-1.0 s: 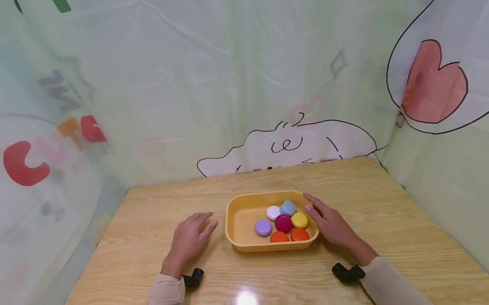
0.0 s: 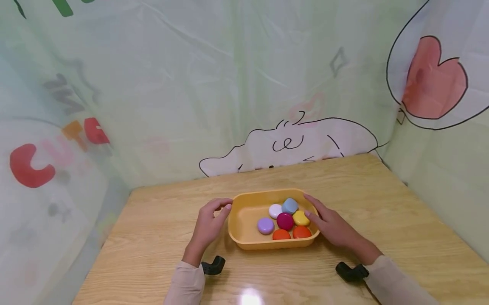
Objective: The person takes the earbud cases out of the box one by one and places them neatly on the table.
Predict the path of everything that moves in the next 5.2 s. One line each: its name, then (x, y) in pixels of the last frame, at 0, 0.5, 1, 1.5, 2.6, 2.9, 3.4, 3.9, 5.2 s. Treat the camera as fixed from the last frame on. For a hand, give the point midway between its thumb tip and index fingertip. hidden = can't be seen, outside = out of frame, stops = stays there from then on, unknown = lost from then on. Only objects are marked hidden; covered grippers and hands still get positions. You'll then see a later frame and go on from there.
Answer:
lavender earbud case: (265, 225) (265, 225) (265, 225) (265, 225) (266, 225) (266, 221) (263, 205) (253, 201) (224, 200)
left hand: (244, 203) (260, 204) (270, 198) (281, 217) (278, 224) (279, 220) (278, 202) (267, 200) (238, 197)

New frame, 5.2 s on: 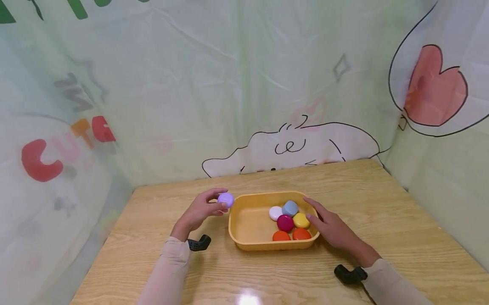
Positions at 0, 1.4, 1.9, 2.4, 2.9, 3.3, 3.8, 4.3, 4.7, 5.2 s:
lavender earbud case: (226, 200) (213, 213) stops
left hand: (239, 198) (227, 210) (226, 211) (224, 213) (218, 207) (223, 199) (242, 191) (257, 188) (272, 192) (286, 209)

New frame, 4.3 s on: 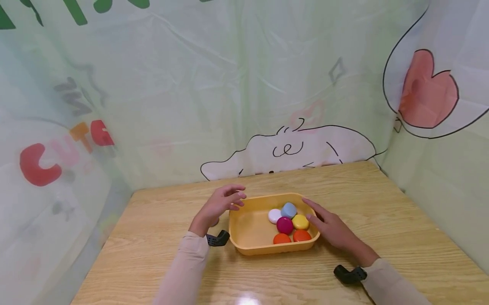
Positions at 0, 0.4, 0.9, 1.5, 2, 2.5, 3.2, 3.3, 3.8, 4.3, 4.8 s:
orange earbud case: (282, 240) (282, 240) (282, 240) (282, 240) (282, 240) (282, 240) (282, 241) (282, 241) (279, 240) (276, 231) (275, 227)
left hand: (255, 191) (270, 195) (284, 211) (292, 227) (291, 233) (291, 236) (291, 236) (291, 236) (290, 237) (289, 228) (287, 223)

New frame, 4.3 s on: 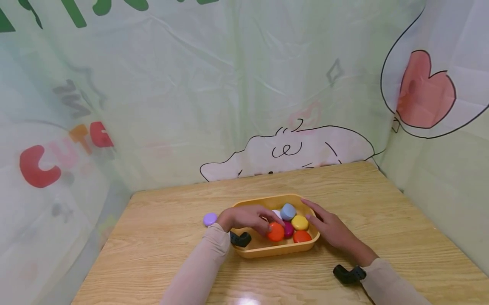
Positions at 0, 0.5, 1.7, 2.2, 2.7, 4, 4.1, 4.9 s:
orange earbud case: (275, 231) (274, 227) (252, 218) (238, 216) (224, 211) (195, 218) (195, 219) (193, 222)
left hand: (288, 229) (286, 223) (265, 218) (253, 216) (239, 211) (210, 215) (208, 216) (207, 219)

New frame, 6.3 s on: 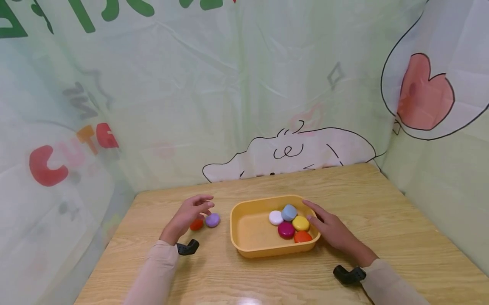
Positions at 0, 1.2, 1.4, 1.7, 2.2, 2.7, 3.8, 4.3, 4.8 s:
magenta earbud case: (286, 230) (286, 230) (286, 230) (286, 230) (286, 238) (286, 238) (283, 237) (276, 220) (262, 217)
left hand: (226, 200) (288, 214) (292, 219) (294, 226) (297, 233) (298, 235) (292, 233) (286, 217) (272, 212)

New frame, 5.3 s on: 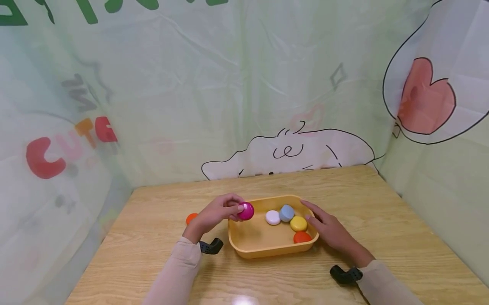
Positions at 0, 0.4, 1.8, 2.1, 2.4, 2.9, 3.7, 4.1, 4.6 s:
magenta earbud case: (245, 211) (235, 210) (209, 232) (208, 232) (208, 233) (207, 235) (210, 238) hidden hidden
left hand: (256, 206) (246, 204) (220, 226) (219, 227) (219, 228) (217, 230) (236, 210) (258, 210) (273, 205)

